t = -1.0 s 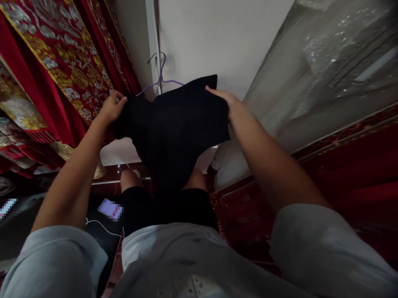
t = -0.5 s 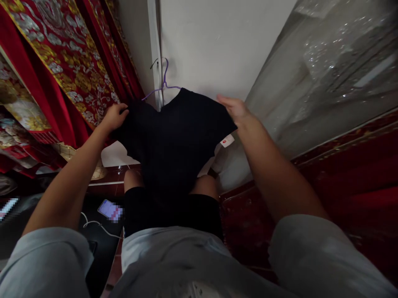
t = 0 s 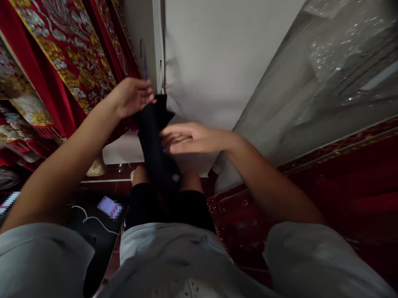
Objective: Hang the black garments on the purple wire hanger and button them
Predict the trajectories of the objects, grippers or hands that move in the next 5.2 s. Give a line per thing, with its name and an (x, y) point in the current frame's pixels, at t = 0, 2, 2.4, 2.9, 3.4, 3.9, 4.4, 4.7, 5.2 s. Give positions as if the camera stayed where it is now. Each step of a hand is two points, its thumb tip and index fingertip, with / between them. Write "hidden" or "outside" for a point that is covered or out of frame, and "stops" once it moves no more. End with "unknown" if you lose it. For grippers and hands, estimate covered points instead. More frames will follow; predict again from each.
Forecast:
black sleeveless top: (159, 145) (169, 140) (171, 137) (171, 134) (173, 135) (172, 133) (174, 137) (169, 142) (169, 140)
purple wire hanger: (146, 81) (162, 92) stops
left hand: (145, 78)/(152, 91) (162, 157)/(155, 147) (166, 164)/(167, 164) (171, 165)/(173, 165) (174, 164)/(174, 165) (178, 160)/(176, 157) (164, 101)/(163, 98) (161, 106)/(162, 103) (159, 105)/(160, 103)
right hand: (173, 142)/(168, 132) (217, 125)/(220, 116) (164, 164)/(167, 160) (172, 162)/(172, 163) (175, 166)/(175, 166) (173, 165)/(176, 165) (168, 172)/(173, 174) (164, 123)/(163, 122) (155, 98)/(165, 104)

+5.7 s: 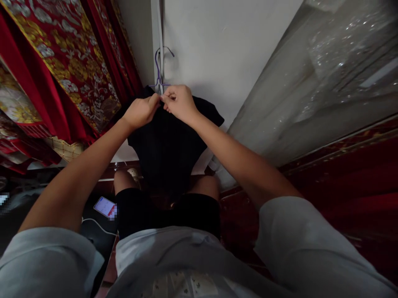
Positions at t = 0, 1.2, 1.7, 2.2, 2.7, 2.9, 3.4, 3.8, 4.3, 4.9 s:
black sleeveless top: (168, 145) (172, 139) (143, 160) (170, 151) (158, 154) (163, 149) (168, 145) (169, 133) (174, 130) (166, 130)
left hand: (159, 105)/(158, 104) (143, 123)/(145, 120) (140, 141)/(133, 144) (162, 131)/(165, 146) unknown

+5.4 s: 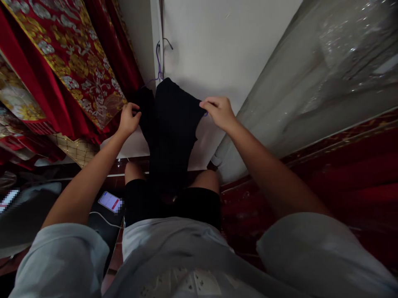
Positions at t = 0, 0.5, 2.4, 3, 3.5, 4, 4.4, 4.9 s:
black sleeveless top: (171, 128) (173, 123) (173, 132) (175, 122) (177, 120) (170, 124) (179, 127) (171, 120)
left hand: (139, 115)/(139, 110) (144, 111)/(142, 106) (162, 141)/(160, 144) (169, 153)/(163, 145) (175, 154)/(172, 160) (178, 158)/(176, 161) (169, 103)/(172, 92) (123, 74)/(120, 84)
right hand: (200, 103)/(206, 112) (191, 74)/(194, 87) (202, 85)/(204, 97) (172, 144)/(170, 144) (173, 150)/(172, 151) (178, 100)/(177, 107) (176, 91)/(173, 97) (169, 137)/(166, 140)

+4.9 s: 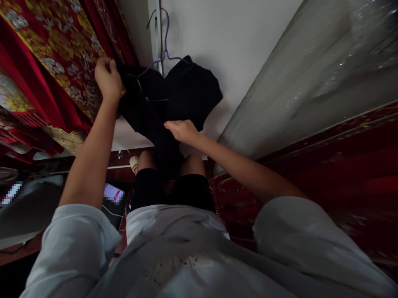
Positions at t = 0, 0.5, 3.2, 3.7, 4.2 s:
black sleeveless top: (169, 108) (165, 141) (169, 119) (146, 138) hidden
purple wire hanger: (165, 57) (165, 57) (146, 41) (114, 85) (161, 49)
left hand: (114, 56)/(112, 67) (147, 112)/(144, 118) (137, 26)/(153, 44) (118, 86)/(111, 86) (155, 113)/(152, 99)
right hand: (167, 126)/(164, 130) (161, 141)/(157, 131) (175, 103)/(167, 87) (189, 84)/(187, 94) unknown

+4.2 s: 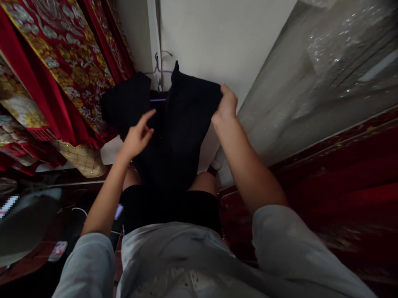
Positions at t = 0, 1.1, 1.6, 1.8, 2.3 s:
left hand: (157, 132)/(154, 119) (185, 166)/(183, 170) (179, 163)/(176, 166) (183, 164)/(178, 163) (172, 147)/(173, 150)

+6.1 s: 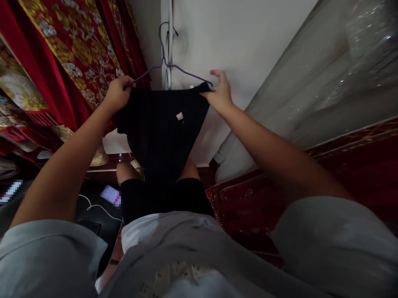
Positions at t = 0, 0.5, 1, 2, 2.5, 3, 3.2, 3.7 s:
black sleeveless top: (163, 128) (180, 115) (176, 113) (161, 149) (163, 116) (155, 123) (158, 128) (177, 116)
purple wire hanger: (165, 65) (170, 55) (166, 59) (192, 88) (168, 45) (174, 69) stops
left hand: (143, 84)/(137, 85) (141, 70)/(138, 75) (149, 72)/(140, 74) (147, 77)/(149, 84) (134, 113)/(134, 114) (143, 144)/(141, 143) (134, 148)/(130, 143) (170, 149)/(173, 152)

